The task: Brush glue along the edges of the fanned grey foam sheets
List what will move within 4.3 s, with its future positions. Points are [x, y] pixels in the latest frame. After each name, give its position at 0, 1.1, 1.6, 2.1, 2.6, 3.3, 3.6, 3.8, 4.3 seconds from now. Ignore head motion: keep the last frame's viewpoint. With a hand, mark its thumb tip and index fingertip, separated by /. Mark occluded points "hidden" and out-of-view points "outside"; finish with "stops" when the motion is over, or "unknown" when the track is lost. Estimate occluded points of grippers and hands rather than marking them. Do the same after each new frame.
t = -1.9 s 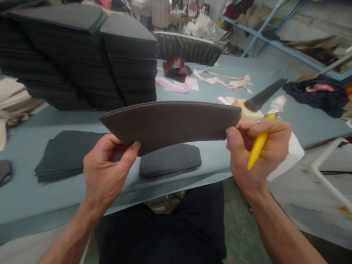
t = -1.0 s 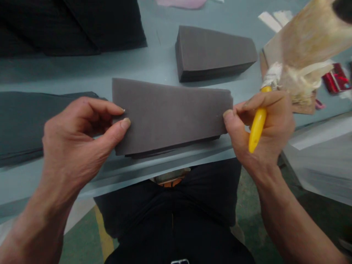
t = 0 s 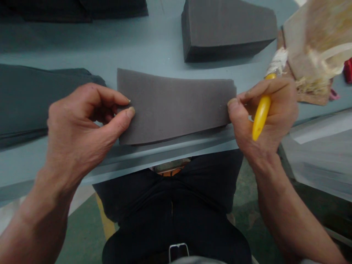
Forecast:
yellow-handled glue brush: [268, 92] [263, 94] [263, 94] [263, 93] stops
left hand: [130, 112]/[125, 104] [130, 110]/[127, 104] [131, 111]/[127, 104] [130, 107]/[128, 105] [130, 109]/[129, 106] [136, 113]/[131, 105] stops

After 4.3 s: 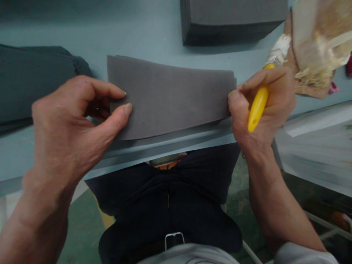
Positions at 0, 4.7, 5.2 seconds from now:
yellow-handled glue brush: [266, 82] [266, 84] [275, 88]
grey foam sheet: [172, 98] [158, 102] [160, 99]
right hand: [224, 93]/[244, 95] [239, 84]/[244, 88] [236, 96]/[250, 96]

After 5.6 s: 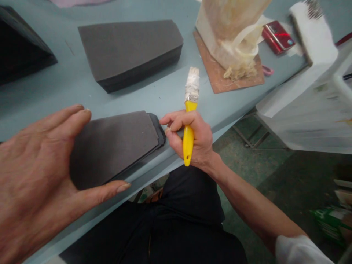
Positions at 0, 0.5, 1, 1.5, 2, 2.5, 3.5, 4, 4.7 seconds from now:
yellow-handled glue brush: [190, 116] [185, 119] [178, 118] [178, 117] [177, 116] [178, 116] [178, 115] [178, 115] [195, 111]
grey foam sheet: [99, 152] [104, 147] [108, 145] [108, 146] [109, 146] [108, 146] [108, 145] [108, 145] [101, 149]
right hand: [166, 132]/[170, 136] [165, 139]/[165, 137] [162, 146]/[158, 134] [163, 145]/[156, 135] [161, 149]/[155, 137] [164, 148]/[156, 135] [165, 146]/[157, 133] [165, 145]/[157, 133] [164, 141]/[164, 133]

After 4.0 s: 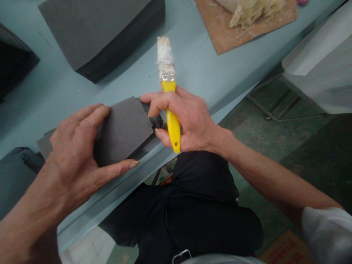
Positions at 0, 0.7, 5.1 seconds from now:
yellow-handled glue brush: [169, 93] [180, 81] [128, 147]
grey foam sheet: [103, 138] [98, 143] outside
right hand: [161, 130]/[149, 119] [155, 126]/[148, 116] [115, 154]/[112, 160]

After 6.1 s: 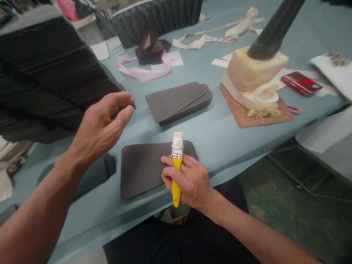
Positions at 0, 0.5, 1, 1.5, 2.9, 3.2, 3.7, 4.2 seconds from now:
yellow-handled glue brush: [177, 167] [180, 166] [182, 166] [209, 160] [186, 156] [173, 157] [169, 153] [168, 158]
left hand: [133, 109]/[133, 100] [149, 174]/[151, 153] [152, 171]/[153, 151] [151, 170]/[153, 150] [132, 196]/[126, 180] [132, 196]/[131, 185] [135, 195]/[138, 180] [134, 194]/[137, 183]
right hand: [165, 172]/[164, 176] [166, 171]/[164, 176] [169, 172]/[165, 174] [190, 165]/[190, 167] [167, 186]/[169, 175] [157, 191]/[159, 177] [155, 187]/[157, 173] [154, 191]/[156, 176]

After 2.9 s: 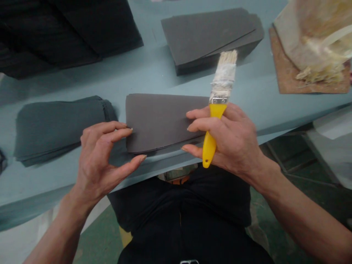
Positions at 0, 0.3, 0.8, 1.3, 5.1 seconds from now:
yellow-handled glue brush: [218, 109] [201, 108] [192, 104] [191, 110] [193, 114]
grey foam sheet: [171, 121] [171, 121] [164, 120] [162, 122] [153, 114]
left hand: [137, 151]/[132, 132] [138, 152]/[138, 138] [143, 150]/[144, 136] [140, 149]/[144, 138] [134, 121]/[131, 105]
right hand: [183, 144]/[190, 130] [172, 147]/[175, 131] [167, 145]/[170, 129] [167, 148]/[170, 132] [165, 127]/[171, 130]

